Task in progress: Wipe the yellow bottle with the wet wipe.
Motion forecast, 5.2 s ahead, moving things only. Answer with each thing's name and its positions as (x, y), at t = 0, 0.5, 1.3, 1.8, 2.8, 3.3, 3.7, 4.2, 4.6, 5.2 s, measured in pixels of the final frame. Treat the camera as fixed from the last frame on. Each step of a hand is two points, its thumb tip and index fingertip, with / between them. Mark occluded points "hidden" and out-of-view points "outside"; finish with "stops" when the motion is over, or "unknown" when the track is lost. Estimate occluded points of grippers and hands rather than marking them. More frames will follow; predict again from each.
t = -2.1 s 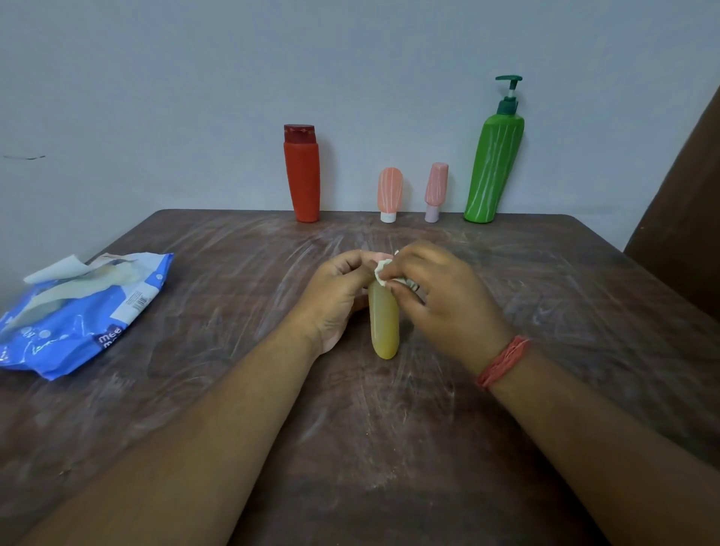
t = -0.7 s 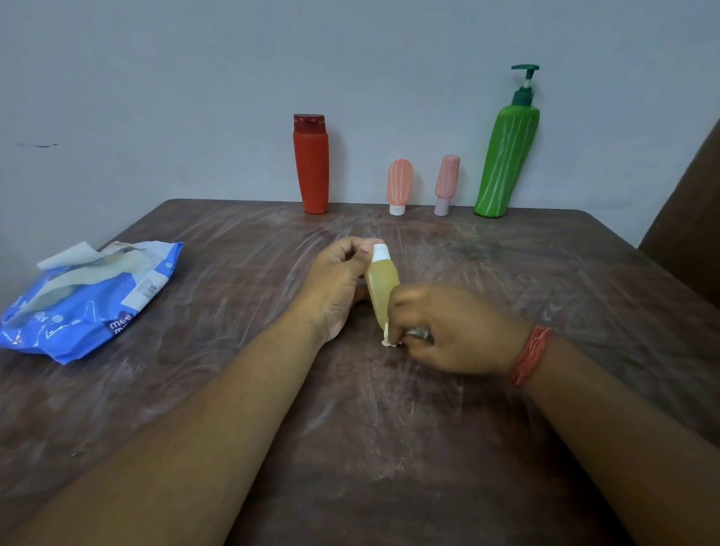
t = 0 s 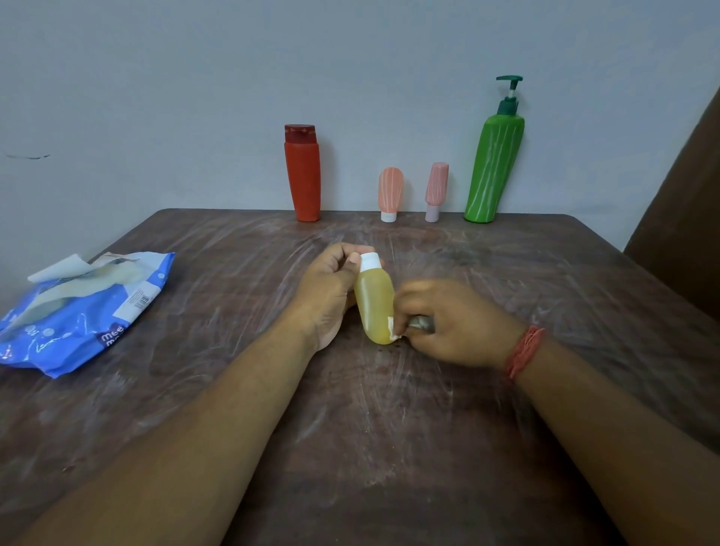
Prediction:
small yellow bottle with white cap: (375, 298) (383, 301) (408, 290) (404, 279) (392, 267) (403, 292) (394, 272) (382, 261) (379, 258) (389, 265)
crumpled white wet wipe: (407, 325) (403, 308) (416, 243) (434, 251) (438, 262) (435, 282) (414, 265) (427, 248) (403, 264) (416, 277)
left hand: (358, 255)/(375, 256) (369, 256)/(383, 257) (416, 258)/(406, 229) (425, 301)/(414, 262) (422, 277)/(375, 227) (433, 308)/(400, 237) (421, 289)/(375, 235) (412, 271)/(365, 223) (416, 279)/(377, 247) (409, 292)/(380, 246)
right hand: (409, 329)/(397, 332) (404, 311)/(394, 310) (424, 252)/(418, 244) (416, 265)/(415, 243) (425, 263)/(422, 250) (417, 284)/(412, 280) (417, 273)/(402, 245) (436, 254)/(424, 235) (412, 269)/(400, 260) (412, 267)/(417, 261)

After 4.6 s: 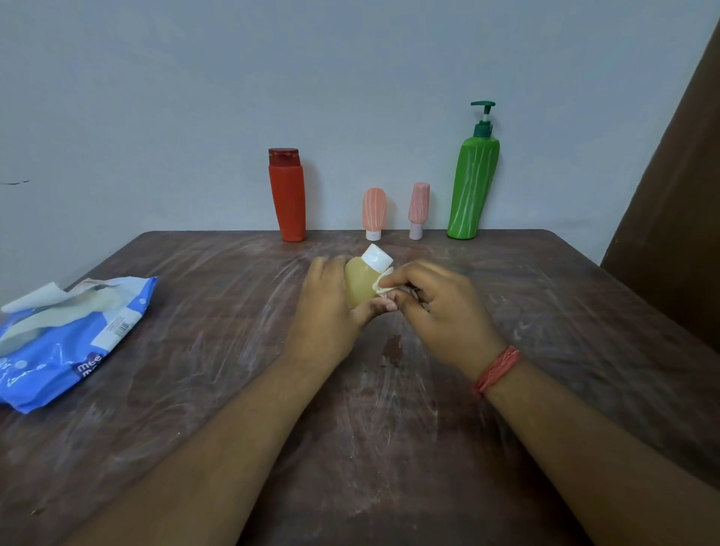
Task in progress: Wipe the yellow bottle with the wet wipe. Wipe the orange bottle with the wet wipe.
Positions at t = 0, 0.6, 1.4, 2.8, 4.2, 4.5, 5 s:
small yellow bottle with white cap: (362, 278) (373, 286) (385, 267) (339, 243) (344, 209) stops
crumpled white wet wipe: (386, 285) (399, 297) (416, 339) (424, 250) (413, 254) stops
left hand: (399, 299)/(360, 267) (393, 311)/(364, 266) (354, 287)/(358, 262) (343, 267)/(324, 253) (350, 233)/(327, 224) (350, 233)/(328, 224) (354, 230)/(317, 222)
right hand: (395, 289)/(383, 280) (395, 287)/(399, 281) (387, 294)/(388, 299) (428, 250)/(431, 240) (418, 251)/(421, 241) stops

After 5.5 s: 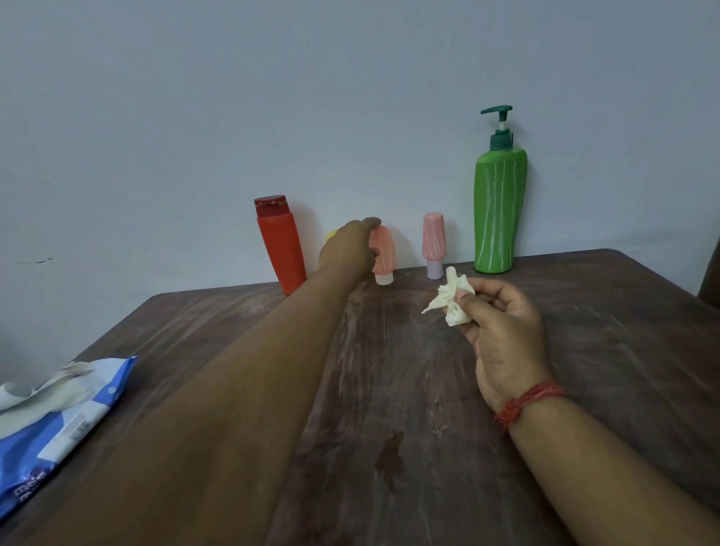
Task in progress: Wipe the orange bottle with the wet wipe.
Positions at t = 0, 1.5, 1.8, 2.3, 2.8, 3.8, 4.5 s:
small orange bottle with white cap: (384, 254) (314, 395) (330, 392) (348, 382) (358, 386) (351, 384) (352, 378)
crumpled white wet wipe: (451, 297) (345, 401) (362, 384) (367, 370) (387, 356) (375, 374) (351, 401)
left hand: (370, 248)/(373, 216) (316, 353)/(327, 339) (334, 368)/(353, 345) (342, 381)/(355, 350) (348, 381)/(363, 347) (342, 378)/(363, 351) (366, 443)/(366, 377)
right hand: (456, 295)/(462, 282) (364, 395)/(349, 378) (356, 397)/(348, 375) (376, 378)/(366, 362) (399, 364)/(384, 349) (372, 392)/(366, 365) (365, 415)/(352, 399)

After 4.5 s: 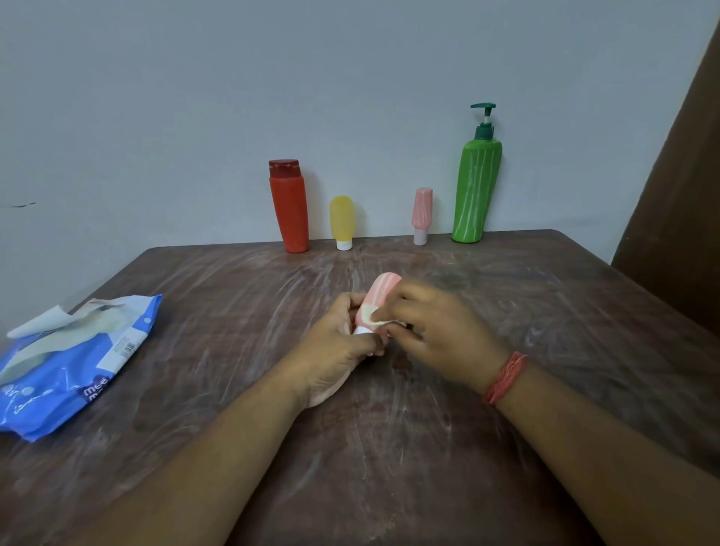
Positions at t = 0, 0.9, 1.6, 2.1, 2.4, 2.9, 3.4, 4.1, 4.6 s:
small orange bottle with white cap: (377, 303) (382, 315) (397, 319) (398, 316) (395, 315) (396, 305) (401, 312) (386, 314) (386, 315)
crumpled white wet wipe: (377, 319) (392, 299) (400, 298) (421, 295) (415, 297) (424, 285) (408, 293) (386, 299) (392, 306)
left hand: (387, 348)/(384, 305) (391, 330)/(378, 303) (393, 330)/(376, 313) (393, 332)/(376, 311) (389, 331)/(377, 311) (379, 314)/(376, 295) (388, 326)/(379, 317) (380, 327)/(378, 312) (372, 327)/(372, 313)
right hand: (388, 328)/(376, 318) (396, 308)/(387, 297) (410, 307)/(398, 298) (423, 297)/(411, 287) (414, 300)/(401, 285) (420, 289)/(409, 277) (416, 297)/(414, 294) (397, 317)/(385, 309) (408, 318)/(385, 302)

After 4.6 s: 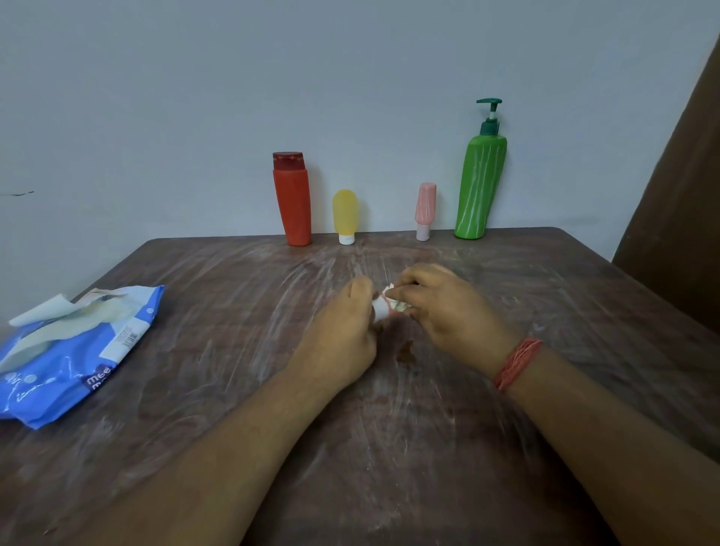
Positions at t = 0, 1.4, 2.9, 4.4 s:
small orange bottle with white cap: (390, 308) (403, 317) (410, 317) (413, 319)
crumpled white wet wipe: (396, 299) (407, 305) (429, 305) (445, 309)
left hand: (376, 321)/(376, 307) (392, 333)/(386, 315) stops
right hand: (411, 312)/(389, 296) (413, 299)/(403, 301) (433, 294)/(421, 295) (439, 302)/(435, 305)

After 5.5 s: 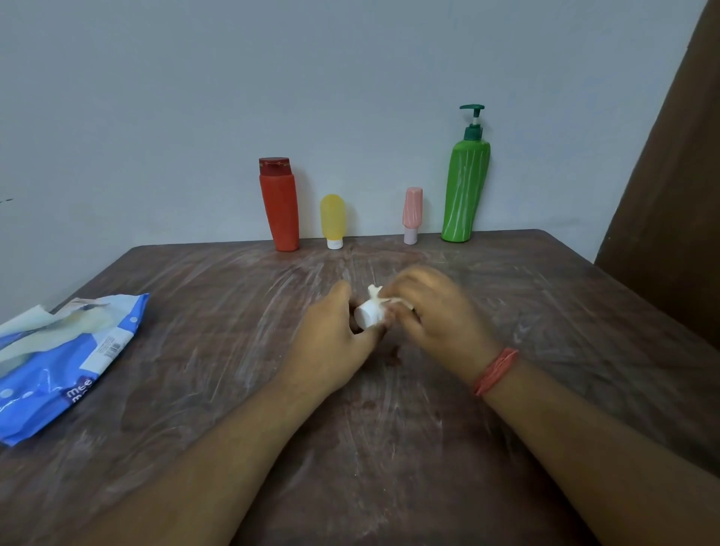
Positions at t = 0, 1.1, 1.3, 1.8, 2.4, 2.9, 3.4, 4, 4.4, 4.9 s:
small orange bottle with white cap: (376, 312) (381, 292) (394, 290) (388, 287) (396, 289) (381, 283) (383, 283) (380, 277) (373, 270) (379, 273)
crumpled white wet wipe: (386, 298) (400, 282) (420, 264) (407, 277) (435, 261) (380, 288) (391, 285) (381, 291) (376, 293) (410, 281)
left hand: (390, 318)/(364, 313) (384, 312)/(360, 307) (392, 312)/(365, 307) (397, 315)/(367, 306) (382, 324)/(363, 313) (390, 325)/(363, 312) (381, 319)/(358, 309) (376, 312)/(355, 302) (366, 307)/(351, 306) (380, 304)/(371, 309)
right hand: (391, 303)/(385, 301) (405, 292)/(397, 282) (427, 273)/(420, 266) (407, 283)/(402, 277) (441, 262)/(432, 256) (394, 307)/(383, 298) (406, 299)/(395, 290) (397, 311)/(385, 299) (388, 308)/(381, 301) (404, 274)/(404, 275)

